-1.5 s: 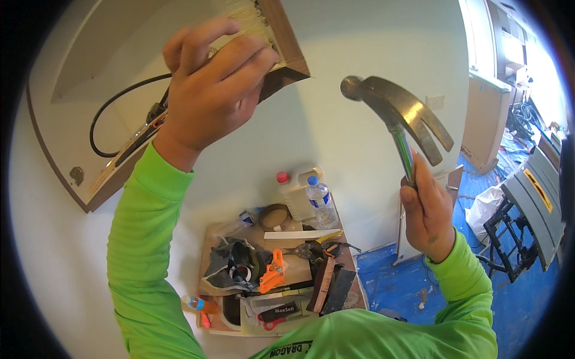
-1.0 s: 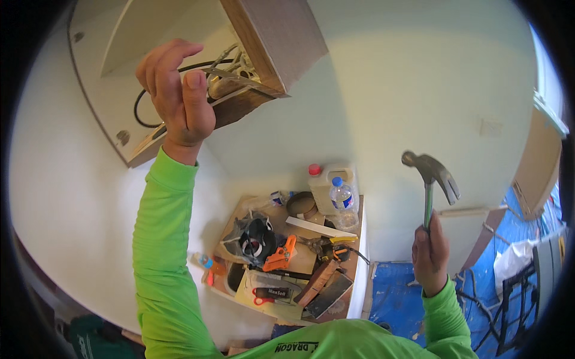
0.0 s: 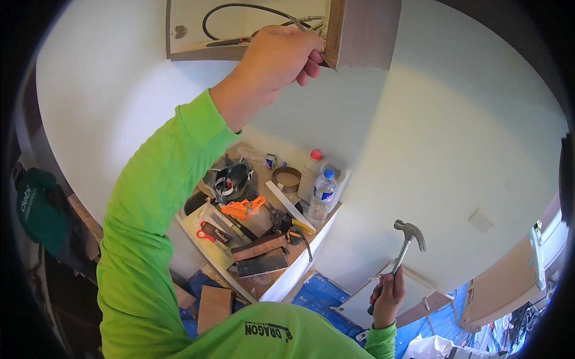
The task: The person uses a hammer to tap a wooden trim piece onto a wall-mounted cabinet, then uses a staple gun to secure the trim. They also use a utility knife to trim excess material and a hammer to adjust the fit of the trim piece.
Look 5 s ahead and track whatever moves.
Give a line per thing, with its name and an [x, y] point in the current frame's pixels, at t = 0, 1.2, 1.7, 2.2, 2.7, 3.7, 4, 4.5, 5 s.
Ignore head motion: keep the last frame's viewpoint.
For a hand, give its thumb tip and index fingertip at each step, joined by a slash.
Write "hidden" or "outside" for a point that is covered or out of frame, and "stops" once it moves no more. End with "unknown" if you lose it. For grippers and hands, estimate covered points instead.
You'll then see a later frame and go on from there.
steel claw hammer: [401, 257] [305, 260] [255, 232] [232, 221] [229, 214] stops
utility knife blade: [303, 26] [183, 282] [168, 287] [166, 271] [167, 262] [295, 157] [394, 84] [368, 56] [367, 65]
left hand: [324, 36]/[316, 55] [182, 280]/[188, 289] [168, 285]/[175, 294] [170, 271]/[173, 281] [171, 262]/[173, 274] [281, 215]/[280, 207] [282, 66]/[278, 62] [306, 51]/[338, 30] [299, 64]/[335, 37]
right hand: [390, 275]/[395, 261] [311, 280]/[312, 272] [262, 239]/[264, 234] [233, 228]/[239, 223] [231, 225]/[237, 218] [315, 221]/[319, 220] [406, 105]/[410, 118] [383, 67]/[390, 78] [377, 71]/[391, 84]

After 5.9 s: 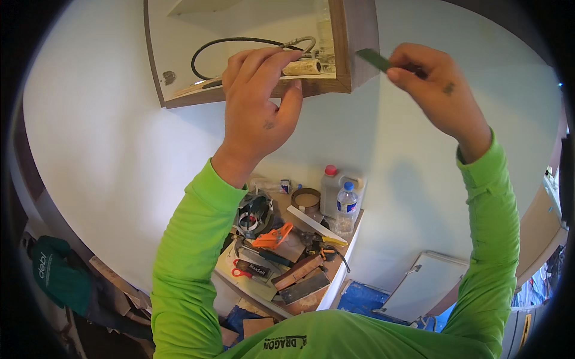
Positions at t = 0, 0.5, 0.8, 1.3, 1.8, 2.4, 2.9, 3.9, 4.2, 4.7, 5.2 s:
utility knife blade: [382, 64] [415, 174] [405, 241] [424, 224] [413, 230] [406, 232] [402, 177] [325, 122] [325, 121] [316, 120] [319, 110]
brown wood-grain trim strip: [220, 94] [220, 94] [220, 94] [220, 94] [220, 94] [260, 89] [255, 90] [252, 93] [251, 92] [254, 93] [242, 99]
left hand: [292, 85]/[300, 56] [336, 94]/[341, 81] [343, 155]/[348, 151] [372, 199]/[372, 184] [333, 96]/[326, 77] [331, 95]/[325, 78] [325, 91]/[321, 77] [316, 92]/[309, 75] [315, 93]/[308, 75] [311, 93]/[305, 74] [308, 88]/[304, 70]
right hand: [392, 77]/[397, 75] [417, 181]/[419, 184] [407, 243]/[407, 243] [425, 227]/[425, 229] [414, 232]/[415, 233] [408, 234]/[407, 236] [402, 178]/[401, 179] [326, 118]/[327, 123] [326, 119]/[326, 122] [315, 114]/[318, 115] [320, 108]/[323, 111]

